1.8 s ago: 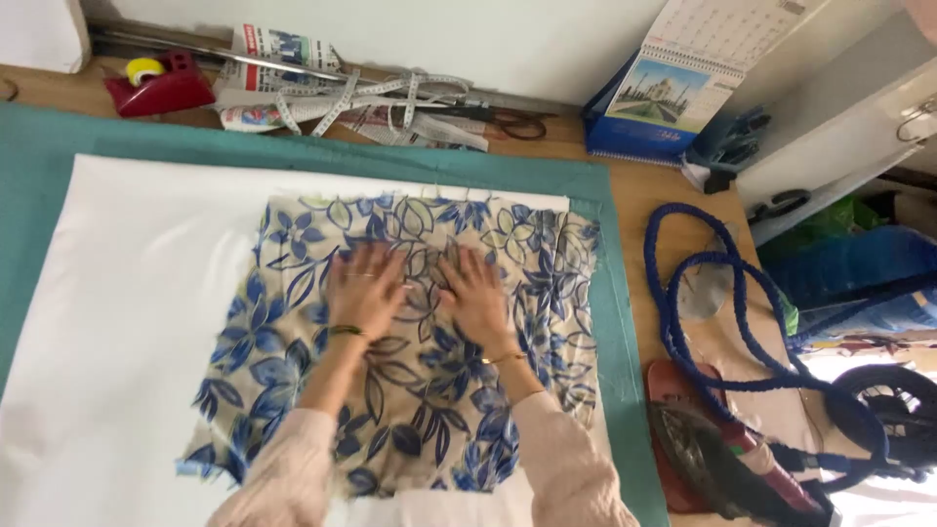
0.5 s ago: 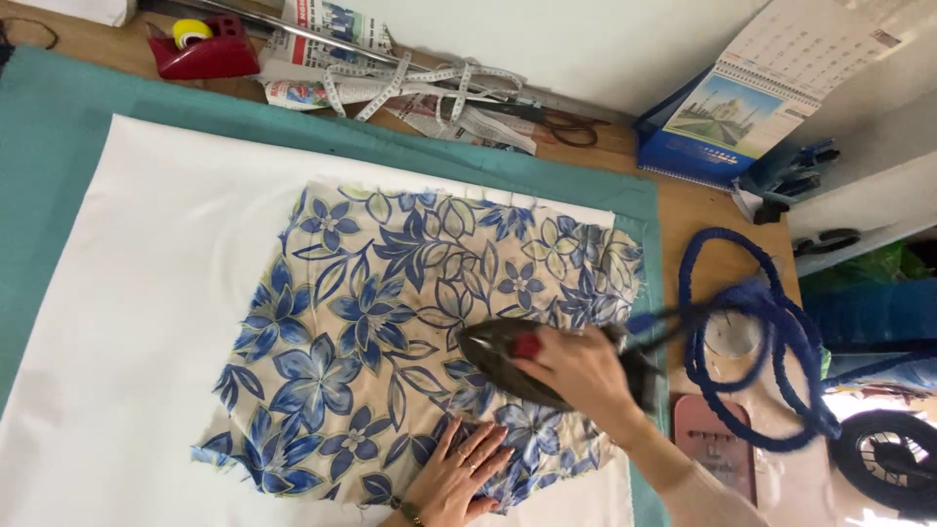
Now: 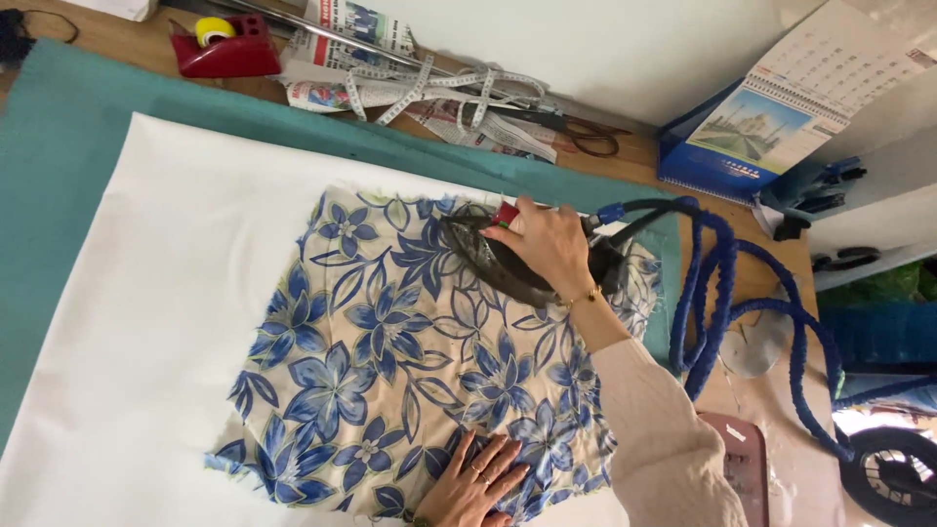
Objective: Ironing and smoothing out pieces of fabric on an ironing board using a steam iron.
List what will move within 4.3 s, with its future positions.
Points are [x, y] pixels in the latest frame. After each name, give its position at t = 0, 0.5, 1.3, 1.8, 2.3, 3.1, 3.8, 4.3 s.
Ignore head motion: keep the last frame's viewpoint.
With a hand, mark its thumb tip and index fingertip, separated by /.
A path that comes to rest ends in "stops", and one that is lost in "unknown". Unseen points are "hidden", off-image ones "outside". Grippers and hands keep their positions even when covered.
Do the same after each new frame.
black steam iron with blue hose: [524, 253] [527, 355] [595, 258] [588, 368] [568, 291] [440, 487] [367, 279] [286, 434]
left hand: [513, 522]/[530, 463] outside/[537, 504] outside/[537, 494] [533, 526]/[531, 512] [526, 515]/[549, 462] [116, 466]/[52, 444] outside [261, 473]/[251, 430]
right hand: [485, 234]/[524, 210] [495, 338]/[520, 315] [568, 242]/[600, 219] [557, 363]/[585, 343] [538, 270]/[574, 261] [415, 486]/[438, 423] [363, 214]/[422, 218] [293, 420]/[337, 379]

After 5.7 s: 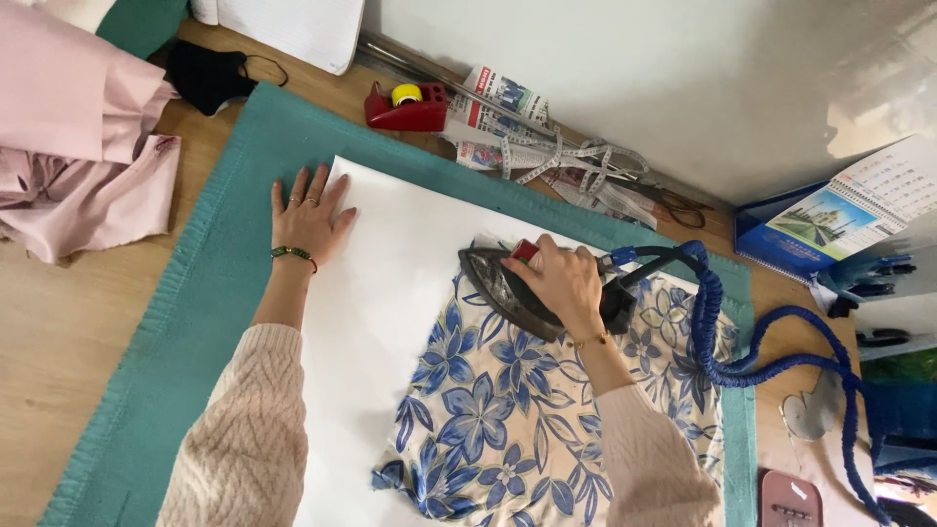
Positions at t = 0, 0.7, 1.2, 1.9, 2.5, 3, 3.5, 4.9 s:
black steam iron with blue hose: [536, 290] [525, 389] [470, 269] [468, 415] [478, 315] [462, 278] [446, 434] [333, 491]
left hand: [353, 207]/[346, 179] [344, 194]/[333, 162] [300, 279]/[281, 242] [277, 408]/[243, 377] [297, 425]/[259, 376] [225, 444]/[210, 403] outside/[394, 493] outside
right hand: [507, 265]/[541, 254] [478, 399]/[514, 372] [427, 235]/[470, 233] [425, 412]/[459, 392] [437, 288]/[476, 281] [424, 244]/[465, 246] [397, 452]/[434, 404] [270, 507]/[318, 466]

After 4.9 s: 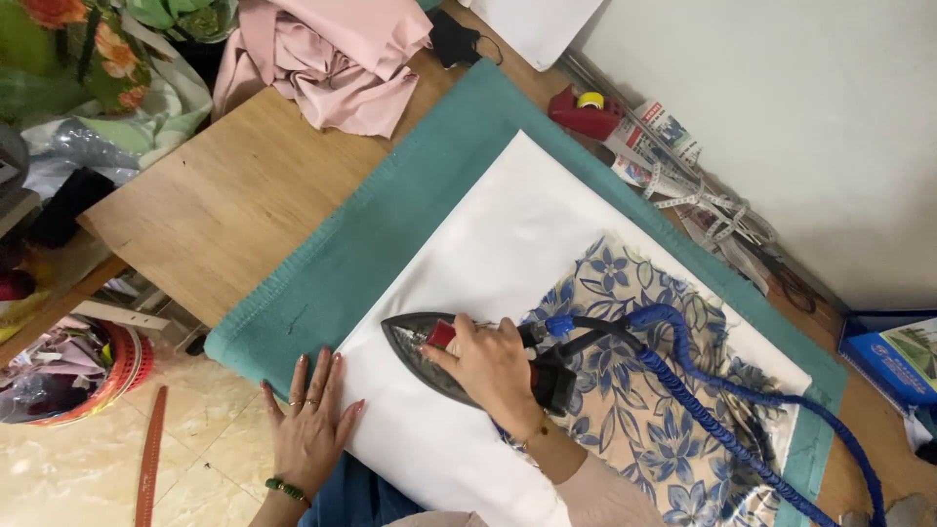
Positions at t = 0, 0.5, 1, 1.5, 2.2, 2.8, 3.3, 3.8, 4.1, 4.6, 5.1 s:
black steam iron with blue hose: [468, 360] [475, 351] [502, 300] [479, 355] [507, 291] [525, 265] [530, 258] [537, 242] [547, 220] [541, 243] [514, 304]
left hand: [362, 406]/[338, 356] [350, 399]/[324, 358] [279, 355]/[258, 333] [333, 230]/[311, 210] stops
right hand: [421, 351]/[464, 337] [424, 344]/[474, 330] [461, 283]/[510, 274] [434, 353]/[481, 344] [471, 270]/[509, 266] [492, 236]/[527, 238] [497, 229]/[535, 227] [509, 202]/[545, 210] [529, 172]/[562, 184] [517, 203]/[548, 212] [477, 282]/[517, 277]

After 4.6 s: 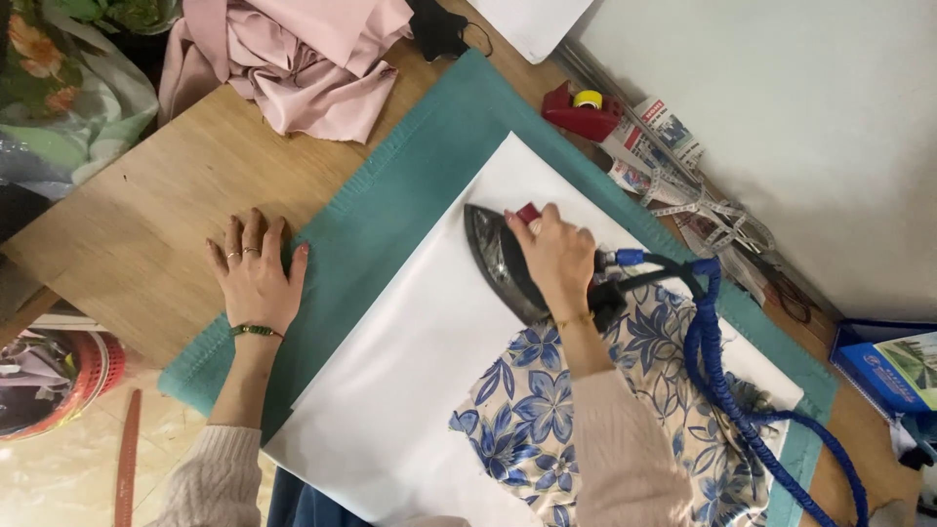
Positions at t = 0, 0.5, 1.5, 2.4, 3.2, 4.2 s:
black steam iron with blue hose: [531, 265] [500, 340] [554, 225] [557, 215] [510, 321] [476, 372]
right hand: [506, 221]/[540, 231] [460, 315]/[504, 309] [542, 170]/[573, 186] [547, 162]/[579, 174] [474, 297]/[511, 288] [432, 352]/[476, 354]

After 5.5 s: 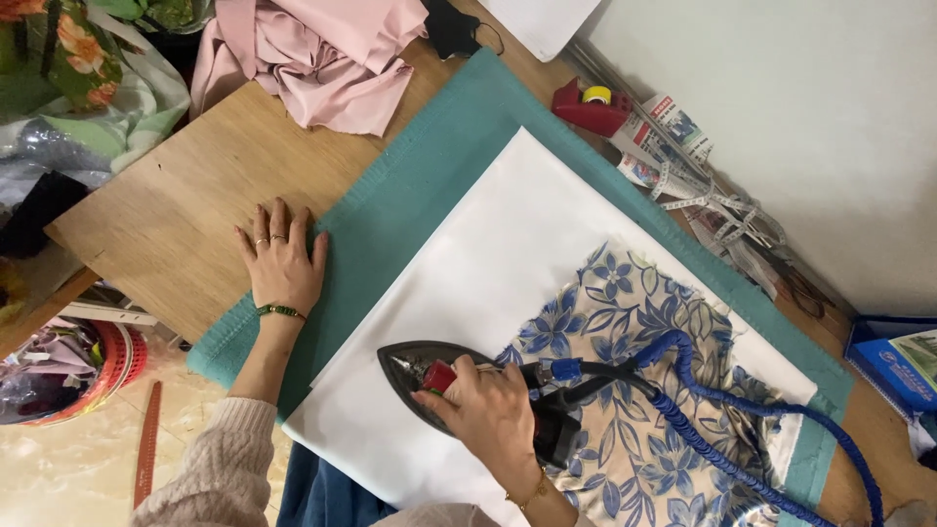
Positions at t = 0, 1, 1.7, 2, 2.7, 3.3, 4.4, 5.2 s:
black steam iron with blue hose: [466, 397] [545, 250] [569, 215] [544, 254] [469, 395] [549, 256] [579, 212] [570, 363]
blue floral fabric piece: [632, 395] [632, 395] [632, 395] [632, 395] [632, 395] [632, 395] [644, 393] outside
left hand: [324, 234]/[304, 214] [326, 236]/[305, 212] [327, 233]/[305, 210] [325, 233]/[304, 210] [323, 234]/[306, 214] [325, 233]/[304, 209] [580, 341]/[571, 328] outside
right hand: [414, 397]/[465, 377] [527, 203]/[560, 211] [553, 163]/[584, 176] [516, 220]/[551, 220] [414, 405]/[466, 395] [518, 222]/[553, 219] [556, 178]/[588, 175] [532, 353]/[573, 329]

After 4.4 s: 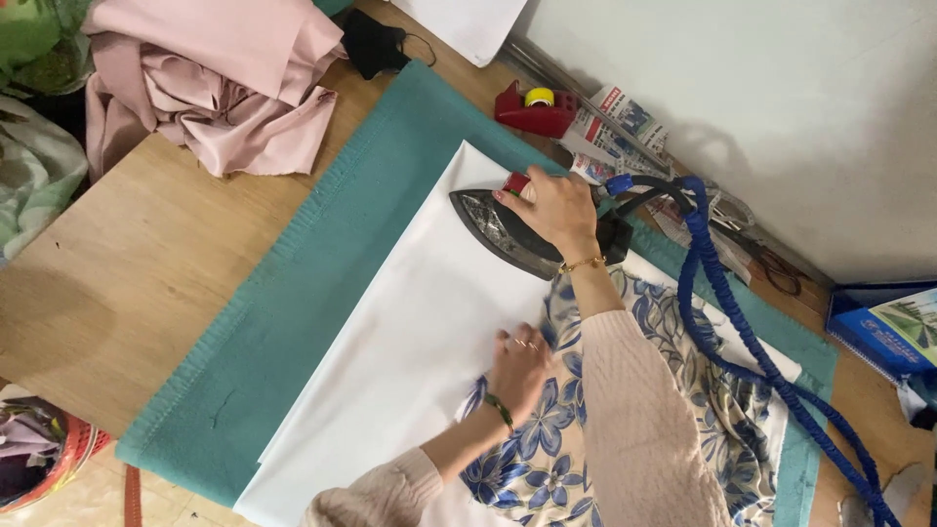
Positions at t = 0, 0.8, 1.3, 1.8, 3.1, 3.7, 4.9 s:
black steam iron with blue hose: [530, 230] [533, 403] [585, 423] [615, 361] [617, 372] [594, 459] [591, 475]
blue floral fabric piece: [622, 410] outside [445, 520] [163, 193] [268, 232] stops
left hand: [551, 361]/[540, 348] outside [322, 462]/[329, 415] [249, 148]/[162, 100] [444, 466]/[434, 415] [487, 468]/[473, 415] [475, 382]/[475, 341]
right hand: [500, 197]/[534, 189] [489, 399]/[533, 363] [551, 393]/[595, 392] [590, 323]/[624, 321] [592, 330]/[625, 335] [551, 444]/[592, 435] [558, 470]/[581, 444]

